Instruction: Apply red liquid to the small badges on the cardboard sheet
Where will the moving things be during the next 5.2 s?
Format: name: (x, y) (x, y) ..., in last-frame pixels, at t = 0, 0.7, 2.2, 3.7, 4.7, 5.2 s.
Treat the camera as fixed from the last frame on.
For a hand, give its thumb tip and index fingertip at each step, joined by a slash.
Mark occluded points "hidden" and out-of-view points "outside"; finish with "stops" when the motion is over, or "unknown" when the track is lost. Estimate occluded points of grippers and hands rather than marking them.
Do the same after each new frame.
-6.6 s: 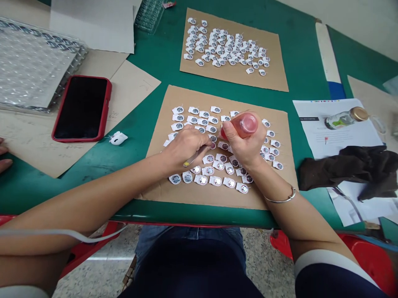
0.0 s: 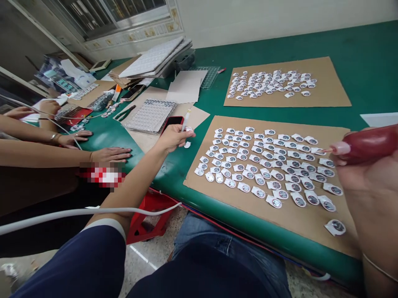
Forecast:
red squeeze bottle: (368, 145) (290, 158) (302, 159) (295, 161) (295, 161) (299, 151)
thin metal tool with yellow end: (185, 123) (251, 140) (248, 143) (248, 145) (246, 145) (242, 139)
left hand: (197, 133)/(191, 135) (267, 160)/(267, 150) (255, 154)/(260, 153) (257, 156)/(262, 153) (258, 155)/(261, 153) (254, 149)/(253, 147)
right hand: outside (296, 138)/(278, 150) (286, 156)/(295, 147) (276, 159)/(286, 151) (277, 158)/(285, 152) (310, 132)/(296, 142)

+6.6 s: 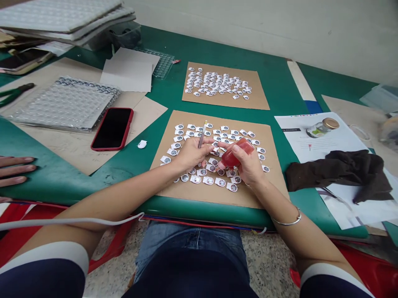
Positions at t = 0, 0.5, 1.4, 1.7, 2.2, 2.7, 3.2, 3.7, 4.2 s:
red squeeze bottle: (236, 153) (237, 153) (268, 139) (265, 142) (258, 147) (258, 148) (255, 148) (237, 155) (239, 152)
thin metal tool with yellow end: (201, 138) (201, 136) (215, 94) (173, 93) (141, 136) (147, 136) (188, 117) (203, 140) (204, 136)
left hand: (216, 146)/(216, 142) (216, 144)/(218, 142) (217, 91)/(213, 93) (182, 104)/(177, 107) (147, 149)/(140, 146) (141, 145)/(137, 147) (195, 131)/(194, 131) (217, 142)/(214, 150) (214, 145)/(215, 152)
right hand: (231, 145)/(225, 147) (236, 141)/(229, 146) (273, 125)/(262, 133) (269, 128)/(257, 135) (255, 134)/(250, 139) (254, 135)/(253, 139) (257, 134)/(248, 142) (239, 141)/(229, 151) (243, 138)/(234, 147)

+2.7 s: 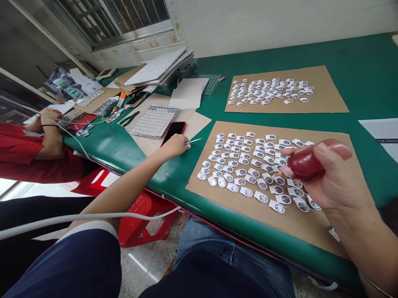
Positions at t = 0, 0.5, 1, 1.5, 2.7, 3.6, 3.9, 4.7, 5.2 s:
red squeeze bottle: (316, 160) (311, 159) (282, 165) (286, 162) (290, 167) (291, 168) (291, 168) (327, 164) (333, 163)
thin metal tool with yellow end: (194, 141) (230, 124) (243, 146) (244, 143) (248, 149) (248, 149) (248, 149) (239, 119) (233, 99)
small white badge: hidden hidden hidden hidden (260, 164) (261, 164) (261, 163) (250, 132) (256, 103)
left hand: (189, 148)/(187, 149) (235, 137)/(234, 138) (258, 149)/(254, 158) (255, 153)/(256, 159) (258, 158)/(258, 164) (259, 158)/(258, 164) (258, 158)/(258, 164) (248, 128)/(244, 131) (241, 104)/(238, 108)
right hand: (310, 144)/(309, 149) (314, 143)/(300, 152) (286, 150)/(273, 160) (292, 147)/(280, 157) (273, 167)/(283, 157) (275, 166)/(282, 160) (274, 166)/(282, 160) (315, 160)/(319, 153) (315, 159)/(321, 152)

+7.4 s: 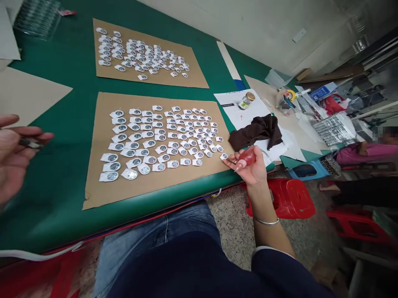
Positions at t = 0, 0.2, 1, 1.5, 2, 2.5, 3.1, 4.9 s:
red squeeze bottle: (247, 157) (261, 157) (273, 130) (261, 135) (249, 138) (247, 138) (246, 137) hidden
thin metal tool with yellow end: hidden hidden hidden (238, 172) (237, 173) (237, 173) (237, 173) (13, 105)
right hand: (258, 146)/(244, 154) (276, 146)/(258, 152) (282, 125)/(268, 125) (262, 129)/(255, 131) (242, 135)/(244, 135) (238, 136)/(241, 136) (238, 136)/(241, 136) unknown

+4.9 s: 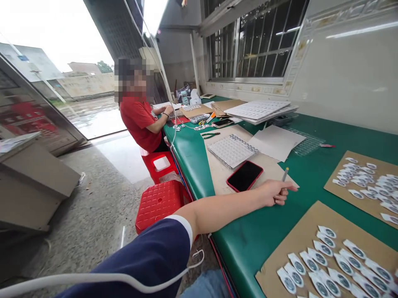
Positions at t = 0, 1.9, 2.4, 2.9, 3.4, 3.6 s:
thin metal tool with yellow end: (284, 178) (283, 185) (281, 185) (319, 180) (357, 273) outside
left hand: (294, 183)/(296, 191) (288, 183)/(298, 193) (287, 184)/(294, 190) (326, 198)/(340, 192) outside outside

